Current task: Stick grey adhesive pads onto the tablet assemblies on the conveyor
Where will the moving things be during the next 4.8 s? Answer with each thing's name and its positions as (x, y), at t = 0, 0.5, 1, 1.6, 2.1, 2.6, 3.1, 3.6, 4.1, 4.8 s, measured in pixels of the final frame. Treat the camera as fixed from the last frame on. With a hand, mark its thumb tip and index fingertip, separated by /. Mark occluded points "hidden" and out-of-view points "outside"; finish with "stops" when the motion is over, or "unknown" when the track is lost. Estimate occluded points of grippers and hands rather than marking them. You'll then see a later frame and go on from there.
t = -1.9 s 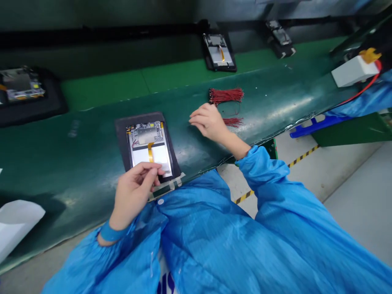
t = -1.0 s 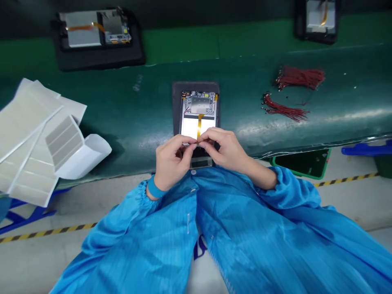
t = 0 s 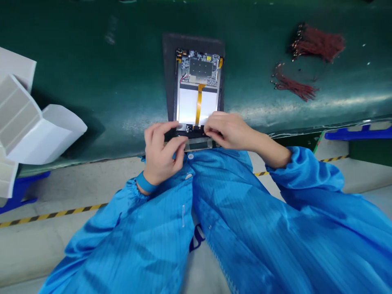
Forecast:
curled backing sheet with grey adhesive pads: (34, 127) (34, 127) (34, 127) (34, 127) (34, 127) (34, 127) (79, 118) (40, 103) (83, 116) (110, 133)
left hand: (181, 146)/(186, 140) (190, 146)/(199, 139) (194, 144)/(204, 137) (190, 145)/(200, 139) (191, 142)/(203, 138) (99, 151)/(34, 124) (81, 151)/outside unknown
right hand: (209, 132)/(209, 137) (205, 133)/(205, 137) (206, 132)/(203, 133) (208, 131)/(204, 133) (220, 125)/(212, 123) (250, 62)/(245, 65) (96, 128)/(57, 110) (81, 130)/(75, 112) (94, 130)/(89, 110) (85, 125)/(100, 118)

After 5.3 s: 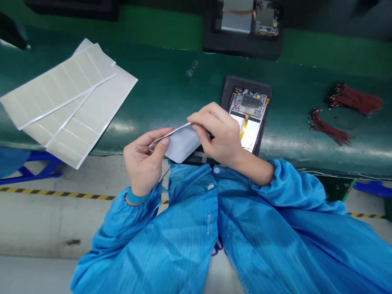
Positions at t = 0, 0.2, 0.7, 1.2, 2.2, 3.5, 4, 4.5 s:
curled backing sheet with grey adhesive pads: (179, 140) (178, 140) (169, 122) (158, 100) stops
grey adhesive pad: hidden hidden (255, 113) (246, 144) (238, 143) (235, 144) (243, 145) (246, 145)
right hand: (198, 122)/(184, 122) (195, 130)/(182, 128) (257, 122)/(257, 128) (247, 146)/(248, 149) (240, 147)/(240, 149) (238, 149)/(239, 150) (247, 146)/(246, 142) (250, 147)/(244, 145)

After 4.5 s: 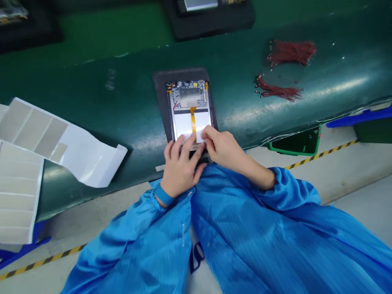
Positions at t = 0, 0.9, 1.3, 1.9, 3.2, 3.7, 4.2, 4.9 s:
open tablet assembly on black foam tray: (189, 111) (134, 6) outside (185, 1) stops
open tablet assembly on black foam tray: (209, 10) outside outside (174, 112) (172, 118) stops
grey adhesive pad: (197, 146) (186, 15) stops
left hand: (198, 166)/(200, 147) outside outside (182, 119)/(164, 123) (183, 166)/(183, 156) (184, 168)/(190, 157) (188, 162)/(196, 155) (187, 160)/(195, 153)

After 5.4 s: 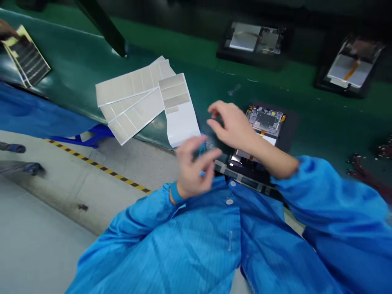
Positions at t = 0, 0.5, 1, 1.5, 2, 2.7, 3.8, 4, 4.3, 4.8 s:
curled backing sheet with grey adhesive pads: (179, 109) (175, 123) (192, 139) (190, 108) (198, 96) stops
grey adhesive pad: hidden hidden hidden (248, 145) (247, 163) (245, 161) stops
left hand: (207, 159)/(212, 148) (165, 115)/(136, 97) (177, 119)/(179, 121) (160, 90)/(165, 89) (212, 141)/(217, 132) (227, 162)/(245, 159) (227, 164)/(242, 159) (239, 172)/(251, 161) (235, 170)/(250, 160) (225, 169)/(243, 160)
right hand: (212, 122)/(210, 117) (187, 117)/(181, 103) (192, 122)/(190, 124) (240, 130)/(230, 133) (256, 167)/(256, 169) (252, 164)/(253, 167) (254, 162)/(252, 164) (256, 162)/(255, 163) (261, 162)/(257, 163) (258, 174)/(245, 163)

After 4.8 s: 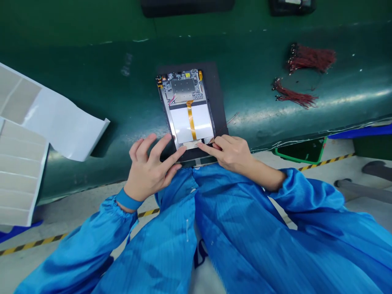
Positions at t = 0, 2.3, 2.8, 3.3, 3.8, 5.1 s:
open tablet assembly on black foam tray: (187, 7) outside (181, 107) (187, 102) stops
grey adhesive pad: (192, 145) hidden outside outside outside hidden
left hand: (180, 165)/(187, 147) outside (178, 100)/(164, 100) unknown
right hand: (213, 149)/(197, 145) outside (307, 84)/(300, 84) (315, 74)/(308, 74) (222, 151)/(218, 156) (211, 139)/(211, 142)

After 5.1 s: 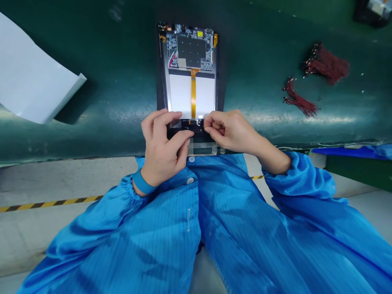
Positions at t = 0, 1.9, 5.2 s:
curled backing sheet with grey adhesive pads: (34, 78) outside hidden
left hand: (186, 140)/(191, 134) (76, 111)/(53, 93) unknown
right hand: (210, 130)/(209, 133) (132, 90)/(133, 79) (270, 0)/outside

